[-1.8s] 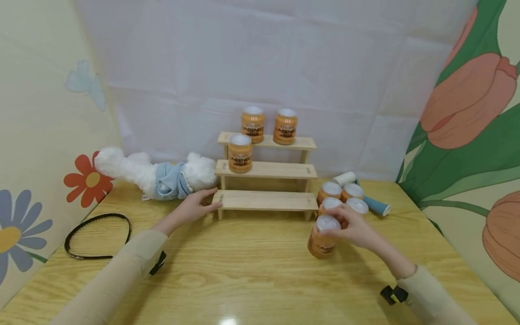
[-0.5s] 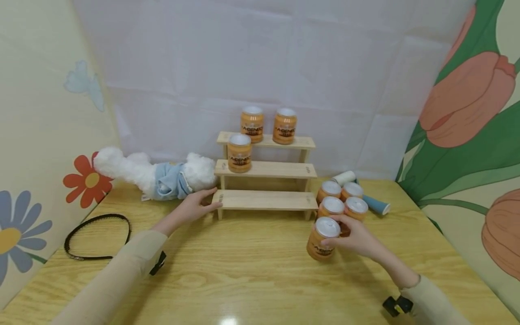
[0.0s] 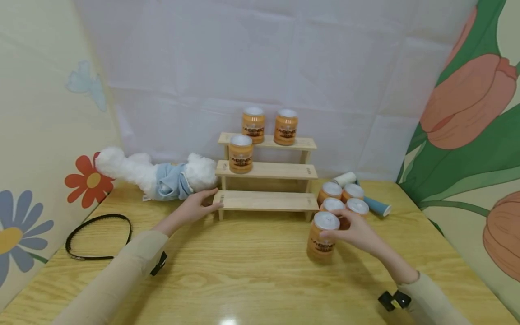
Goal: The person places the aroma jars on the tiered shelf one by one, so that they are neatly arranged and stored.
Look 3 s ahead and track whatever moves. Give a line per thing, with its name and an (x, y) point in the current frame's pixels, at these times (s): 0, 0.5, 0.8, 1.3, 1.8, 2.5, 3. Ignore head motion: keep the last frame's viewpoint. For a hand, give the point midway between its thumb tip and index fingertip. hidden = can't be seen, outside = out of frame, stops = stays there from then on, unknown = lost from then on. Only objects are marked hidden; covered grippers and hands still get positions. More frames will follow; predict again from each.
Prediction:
orange aroma jar: (323, 237) (320, 217) (315, 201) (301, 185) (289, 168) (274, 161) hidden
right hand: (306, 222) (304, 203) (300, 189) (286, 172) (272, 154) (257, 148) unknown

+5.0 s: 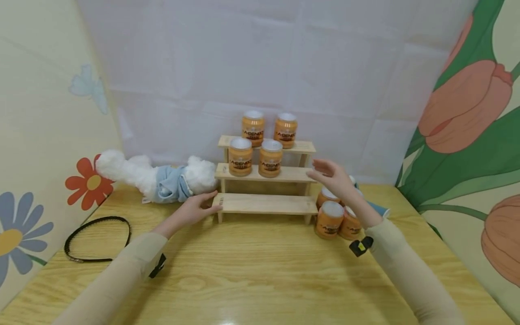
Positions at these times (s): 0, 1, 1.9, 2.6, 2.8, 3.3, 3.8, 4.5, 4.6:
orange aroma jar: (351, 224) (351, 224) (355, 221) (355, 225) (356, 225) (361, 213) (352, 190) (319, 168) (315, 167)
right hand: (293, 166) (324, 197) (336, 203) (339, 214) (339, 214) (345, 200) (336, 178) (303, 155) (299, 154)

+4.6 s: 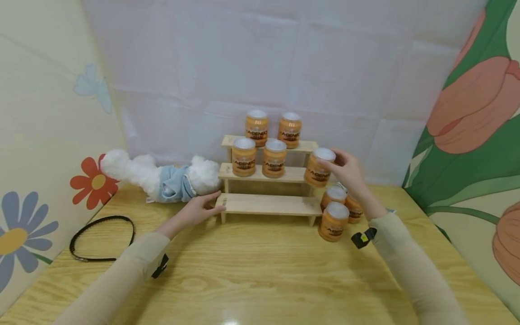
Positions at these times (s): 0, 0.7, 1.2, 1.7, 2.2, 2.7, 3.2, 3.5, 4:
orange aroma jar: (319, 167) (305, 164) (303, 162) stops
right hand: (304, 154) (288, 150) (288, 148) (288, 148) (293, 155) (307, 169) (313, 189) (315, 198) (314, 207)

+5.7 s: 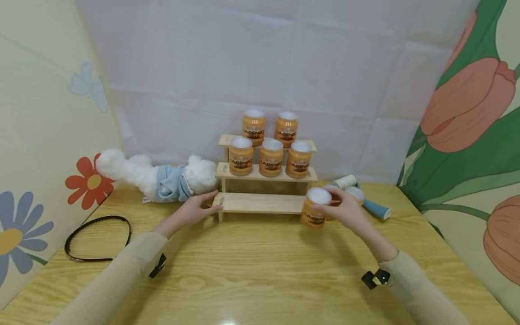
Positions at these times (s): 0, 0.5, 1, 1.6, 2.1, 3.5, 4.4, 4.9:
orange aroma jar: (315, 208) (292, 202) (272, 196) (253, 195) (245, 194) (241, 190) stops
right hand: (298, 197) (276, 189) (256, 182) (237, 181) (228, 182) (226, 182) (247, 184) (282, 180)

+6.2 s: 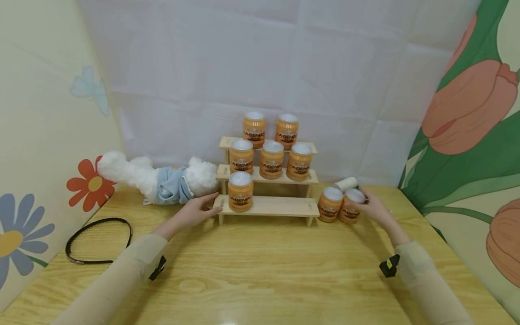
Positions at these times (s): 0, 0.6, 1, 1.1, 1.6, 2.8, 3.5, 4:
orange aroma jar: (351, 207) (351, 212) (348, 222) (345, 220) (327, 209) (281, 195) (273, 194) (272, 193)
right hand: (335, 193) (334, 202) (330, 209) (328, 208) (309, 198) (264, 183) (257, 183) (254, 183)

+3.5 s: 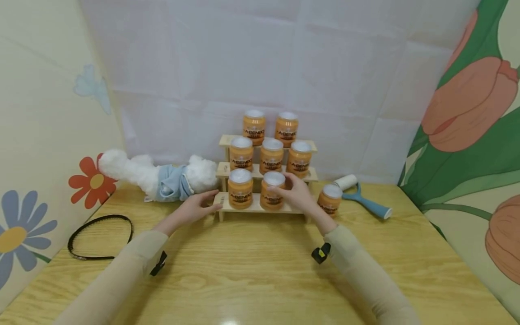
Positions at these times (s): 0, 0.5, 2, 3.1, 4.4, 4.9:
orange aroma jar: (329, 201) (329, 201) (329, 201) (329, 205) (314, 192) hidden
right hand: (257, 180) (254, 180) (310, 185) (313, 194) (296, 181) unknown

